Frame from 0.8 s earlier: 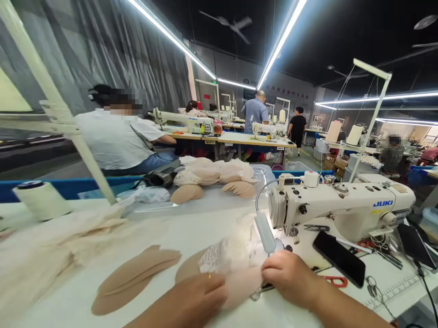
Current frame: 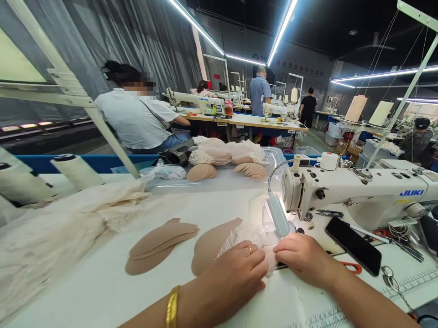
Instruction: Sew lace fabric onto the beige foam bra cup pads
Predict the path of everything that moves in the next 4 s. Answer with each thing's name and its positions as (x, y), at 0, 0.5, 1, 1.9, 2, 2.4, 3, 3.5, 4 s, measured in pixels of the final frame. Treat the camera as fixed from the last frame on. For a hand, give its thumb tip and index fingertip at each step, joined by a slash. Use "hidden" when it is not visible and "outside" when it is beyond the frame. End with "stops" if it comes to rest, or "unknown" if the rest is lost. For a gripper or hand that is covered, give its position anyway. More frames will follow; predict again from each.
beige foam bra cup pad: (268, 260) (273, 253) (274, 249) (276, 250) (279, 250) hidden hidden hidden hidden
white lace fabric piece: (246, 241) (245, 231) (245, 229) (247, 225) (250, 221) (253, 215) (254, 213) stops
left hand: (261, 275)/(256, 283) (264, 255)/(266, 265) (263, 251)/(271, 256) (272, 249)/(274, 256) (274, 248)/(274, 256) (276, 241)/(277, 248) (281, 234)/(286, 238) (283, 233)/(288, 237) (278, 235)/(279, 244)
right hand: (283, 252)/(276, 266) (290, 251)/(281, 260) (291, 252)/(278, 259) (292, 252)/(282, 256) (294, 249)/(286, 255) (296, 244)/(292, 252) (298, 244)/(291, 249) (298, 243)/(291, 249) (300, 245)/(297, 254)

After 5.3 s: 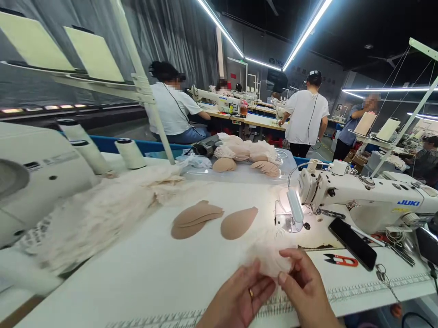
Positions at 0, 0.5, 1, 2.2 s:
beige foam bra cup pad: (274, 259) (280, 301) (284, 298) (285, 270)
white lace fabric piece: (270, 252) (272, 287) (273, 284) (276, 261)
right hand: (277, 279)/(276, 259) (300, 266)/(291, 247) (306, 265)/(297, 249) (293, 280)/(301, 246)

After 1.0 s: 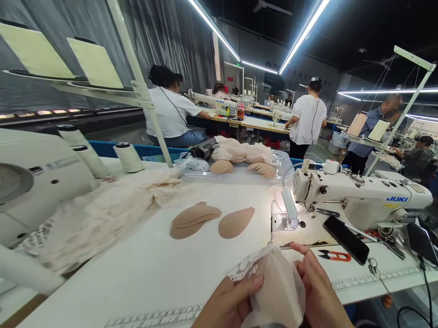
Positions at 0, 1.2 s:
beige foam bra cup pad: (277, 290) (278, 264)
white lace fabric piece: (267, 278) (271, 256)
left hand: (266, 271)/(269, 248) (276, 242)/(276, 242)
right hand: (298, 259)/(291, 245) (286, 273)/(295, 243)

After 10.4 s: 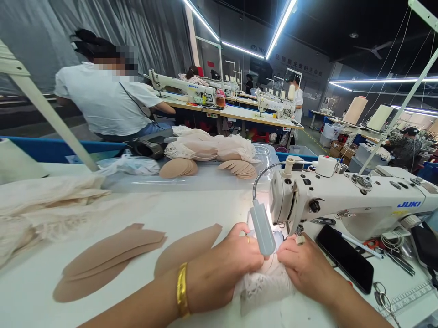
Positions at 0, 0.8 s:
white lace fabric piece: (266, 282) (266, 272)
left hand: (242, 279)/(260, 277) (253, 265)/(260, 272)
right hand: (291, 260)/(286, 272) (295, 245)/(283, 247)

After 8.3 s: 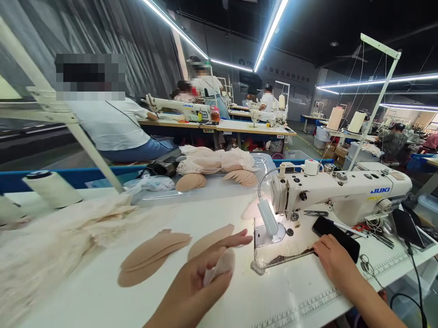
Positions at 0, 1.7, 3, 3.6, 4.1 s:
beige foam bra cup pad: (222, 266) (251, 202) stops
white lace fabric piece: (218, 270) (251, 203) stops
white lace fabric piece: hidden hidden hidden (239, 285) (203, 276)
left hand: (235, 269)/(236, 267) (254, 205)/(251, 203) unknown

